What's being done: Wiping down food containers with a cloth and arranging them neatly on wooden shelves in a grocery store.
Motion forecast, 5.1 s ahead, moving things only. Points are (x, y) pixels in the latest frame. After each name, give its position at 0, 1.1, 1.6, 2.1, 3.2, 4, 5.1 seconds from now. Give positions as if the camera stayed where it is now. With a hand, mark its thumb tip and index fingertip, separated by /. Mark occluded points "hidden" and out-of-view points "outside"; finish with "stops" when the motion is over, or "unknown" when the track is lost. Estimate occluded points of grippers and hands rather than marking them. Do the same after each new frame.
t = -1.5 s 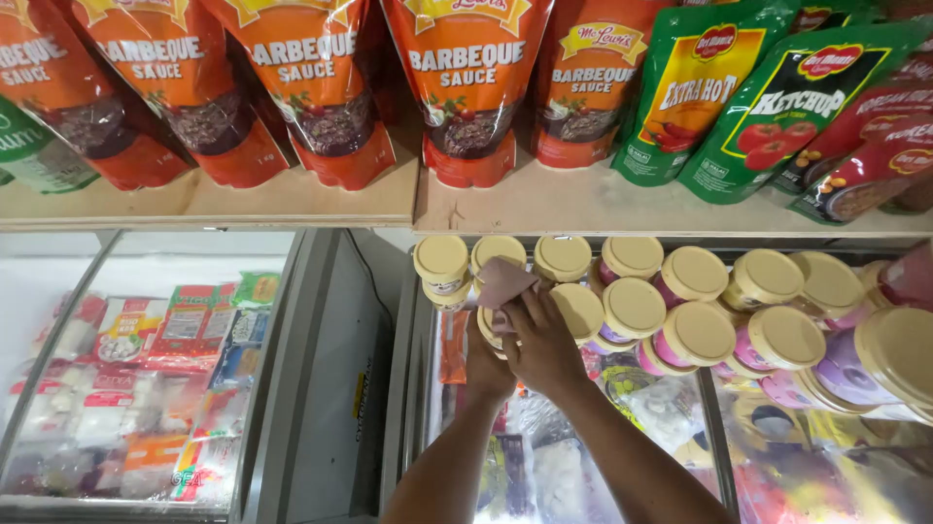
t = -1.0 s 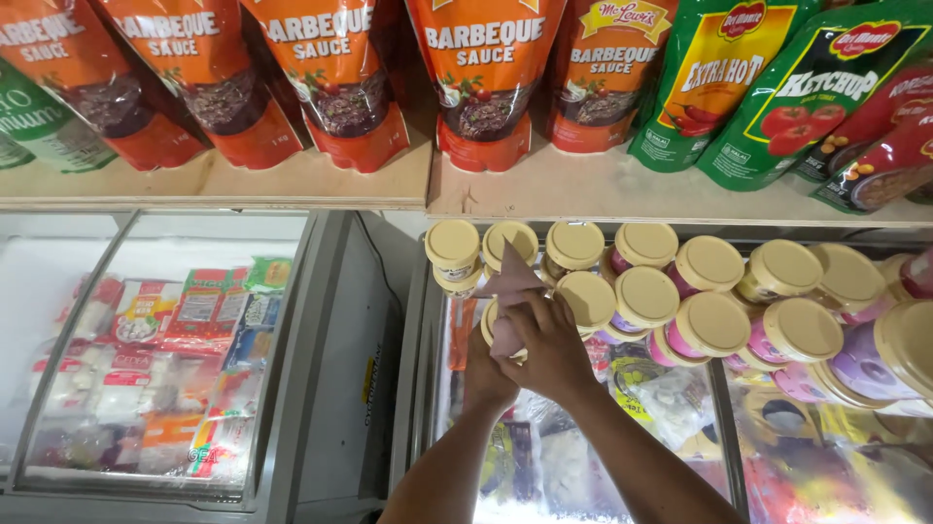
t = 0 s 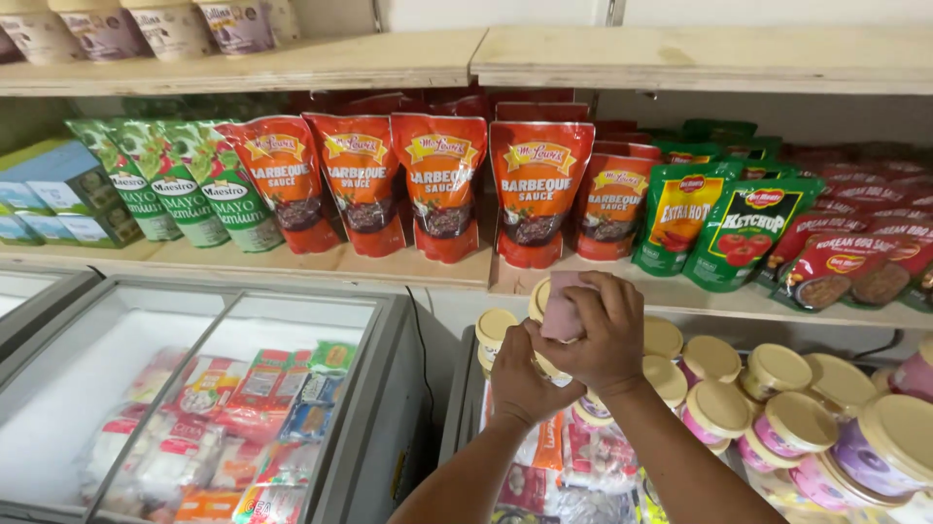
mauve cleaning cloth: (566, 303) outside outside (708, 5) outside (716, 99) (552, 330)
stacked pair of white and yellow Collins tubs: (550, 320) (641, 96) outside outside stops
left hand: (583, 374)/(543, 333) (682, 167)/(594, 81) (704, 28)/outside outside (669, 58)/outside (622, 217)/(613, 123) (515, 386)/(510, 344)
right hand: (535, 322)/(566, 290) outside outside (709, 16)/(717, 10) (691, 52)/(690, 5) (637, 194)/(633, 140) (531, 382)/(521, 356)

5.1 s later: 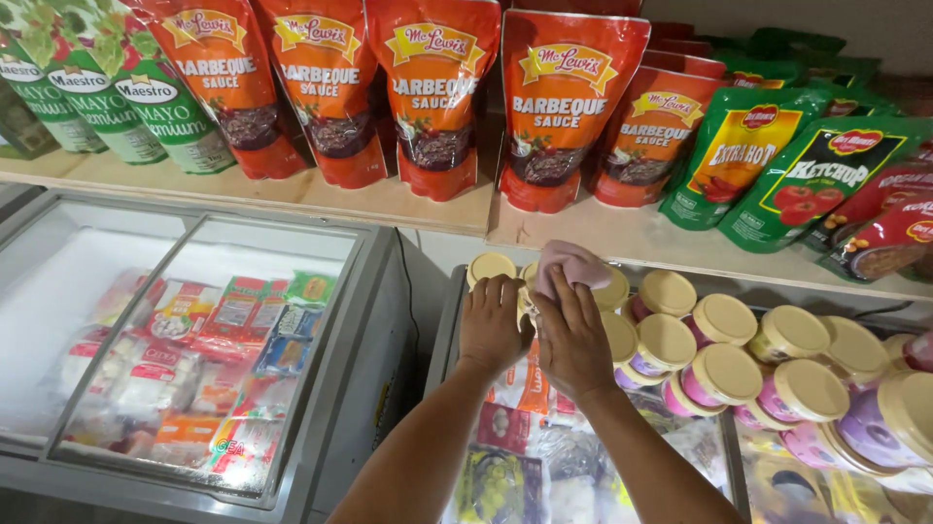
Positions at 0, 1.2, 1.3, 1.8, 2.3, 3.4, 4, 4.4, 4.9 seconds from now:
mauve cleaning cloth: (570, 268) (532, 327) (532, 326) (528, 318) (542, 317) (851, 185) outside outside outside
white Collins tub: (491, 272) (486, 283) (488, 285) (489, 305) (489, 314) (709, 206) hidden outside outside
yellow Collins tub: hidden (487, 297) (489, 300) (489, 325) (488, 351) (713, 356) outside outside outside
left hand: (524, 322)/(520, 280) (509, 304)/(476, 280) (506, 310)/(476, 286) (509, 332)/(472, 303) (510, 347)/(470, 307) (697, 297)/(595, 166) outside outside outside
right hand: (543, 320)/(535, 293) (516, 365)/(510, 348) (516, 365)/(510, 347) (519, 350)/(515, 337) (522, 355)/(525, 330) (726, 267)/(763, 191) outside outside outside

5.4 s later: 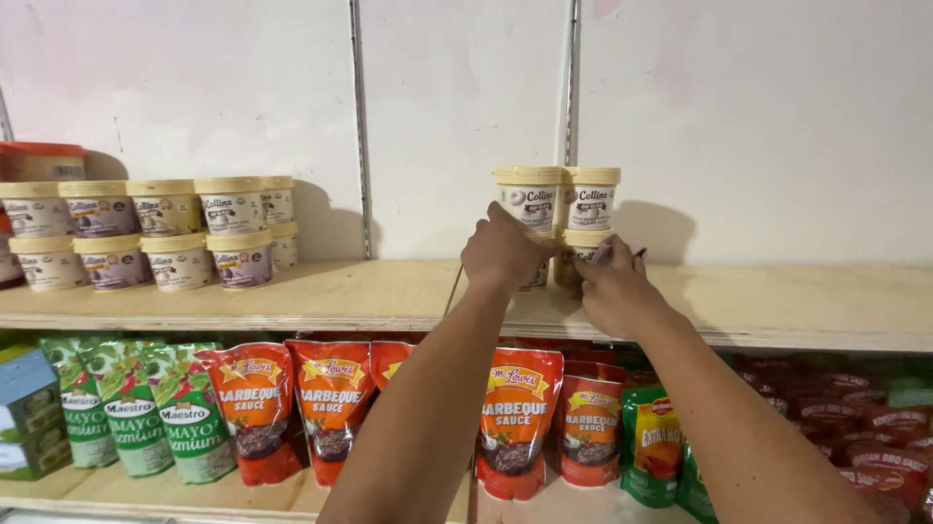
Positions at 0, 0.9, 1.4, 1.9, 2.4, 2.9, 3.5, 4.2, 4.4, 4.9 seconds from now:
mauve cleaning cloth: (612, 255) (637, 271) (622, 377) (601, 492) outside outside outside outside (654, 485) (821, 280)
stacked pair of white and yellow Collins tubs: (589, 226) (610, 216) stops
purple Collins tub: outside outside outside outside outside outside outside outside (614, 494) (679, 325)
pink Collins tub: outside outside outside outside outside outside outside outside outside (678, 407)
left hand: (563, 251)/(499, 221) (585, 294)/(555, 243) (589, 467)/(578, 411) outside/(567, 503) outside outside outside outside outside/(595, 512) (785, 490)/(660, 383)
right hand: (591, 288)/(577, 267) (607, 333)/(591, 290) (594, 457)/(585, 424) outside/(571, 520) outside outside outside outside outside/(620, 492) (765, 328)/(749, 301)

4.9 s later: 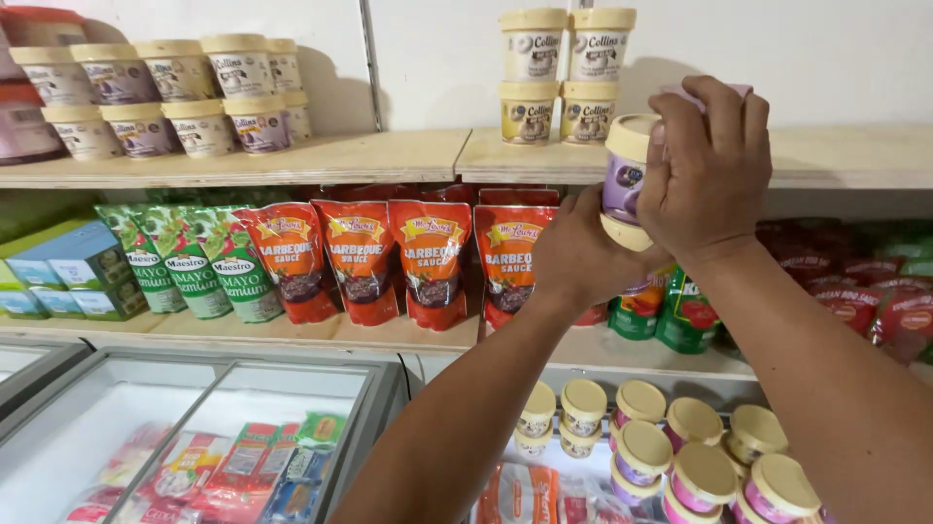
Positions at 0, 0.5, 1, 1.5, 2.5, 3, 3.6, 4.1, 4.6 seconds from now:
mauve cleaning cloth: (710, 95) outside outside outside outside (406, 72) (414, 71) (388, 90) (423, 77)
purple Collins tub: (634, 167) (623, 42) (598, 28) (569, 29) (403, 29) (337, 85) (340, 97) stops
pink Collins tub: (628, 233) (609, 158) (590, 141) (583, 126) stops
left hand: (676, 253)/(607, 201) (649, 129)/(580, 97) (625, 102)/(579, 91) (609, 69)/(547, 79) (456, 58)/(437, 69) (408, 139)/(396, 108) (409, 149)/(390, 121) (412, 136)/(385, 114) (408, 140)/(407, 129)
right hand: (672, 137)/(662, 117) (654, 39)/outside (624, 33)/outside (608, 27)/outside (441, 30)/(430, 2) (392, 93)/(408, 40) (420, 82)/(418, 67) (407, 80)/(405, 77) (411, 86)/(421, 82)

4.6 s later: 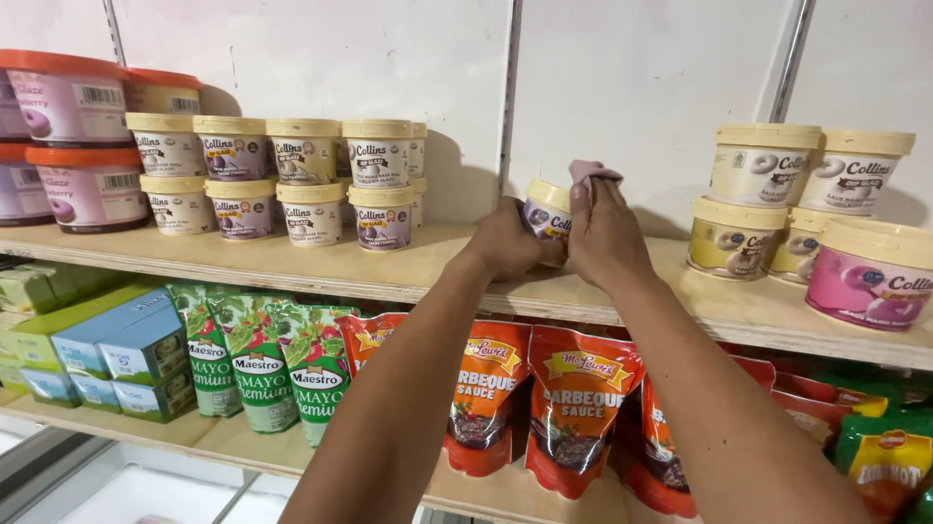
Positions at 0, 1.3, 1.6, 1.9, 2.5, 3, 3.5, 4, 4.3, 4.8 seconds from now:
mauve cleaning cloth: (592, 175) (588, 193) (585, 202) (594, 197) (585, 201) (558, 234) (555, 251) (561, 250) (575, 229) (573, 242)
purple Collins tub: (550, 215) (546, 229) (543, 233) (547, 223) (538, 220) (517, 222) (510, 215) (503, 211) (496, 209) (494, 207)
left hand: (567, 256)/(553, 234) (568, 260)/(552, 225) (558, 243)/(551, 211) (563, 229)/(529, 187) (559, 244)/(500, 198) (534, 217)/(489, 162) (513, 219)/(502, 194) (495, 198)/(495, 189) (480, 196)/(496, 191) (475, 189)/(477, 192)
right hand: (579, 187)/(583, 179) (578, 205)/(576, 189) (586, 210)/(584, 218) (587, 206)/(586, 214) (581, 220)/(587, 222) (550, 251)/(572, 212) (546, 257)/(560, 255) (546, 260)/(549, 242) (550, 263)/(547, 259) (548, 269)/(552, 269)

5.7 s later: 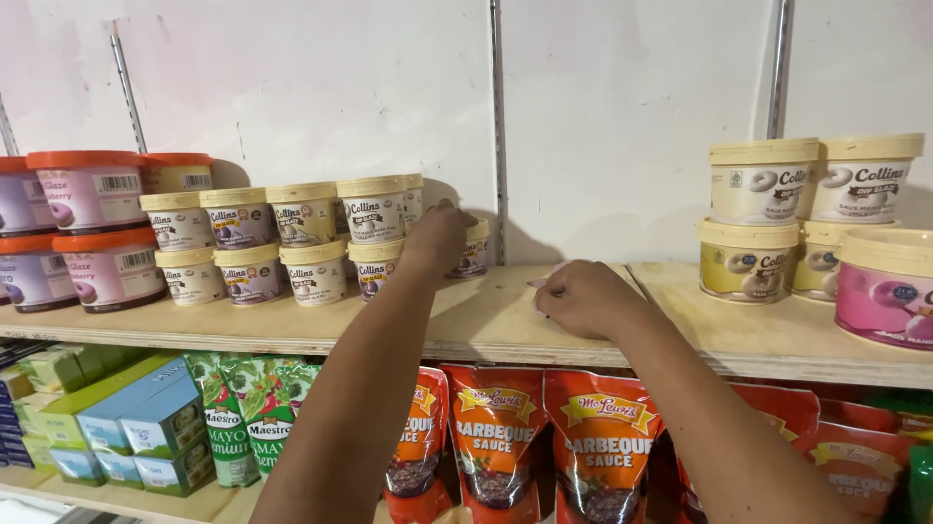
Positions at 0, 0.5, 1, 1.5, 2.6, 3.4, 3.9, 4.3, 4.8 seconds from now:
mauve cleaning cloth: (551, 278) (547, 288) (549, 298) (591, 281) (583, 285) (541, 239) (531, 221) (536, 216) (574, 223)
white Collins tub: (760, 180) (760, 180) (760, 180) (760, 180) (729, 186) (582, 218) (578, 244) (585, 249) (613, 249)
purple Collins tub: (469, 249) (471, 247) (440, 253) stops
left hand: (452, 232)/(475, 226) (458, 229)/(474, 227) (529, 257)/(516, 237) (630, 316)/(583, 310) (606, 314)/(572, 319) (528, 235)/(519, 233) (558, 248)/(563, 224) (557, 233)/(556, 199) (582, 257)/(590, 226)
right hand: (542, 303)/(545, 306) (541, 304)/(543, 303) (555, 259)/(552, 250) (632, 229)/(641, 205) (711, 207)/(751, 148) (582, 252)/(613, 218) (569, 283)/(593, 203) (581, 293)/(600, 204) (598, 267)/(640, 222)

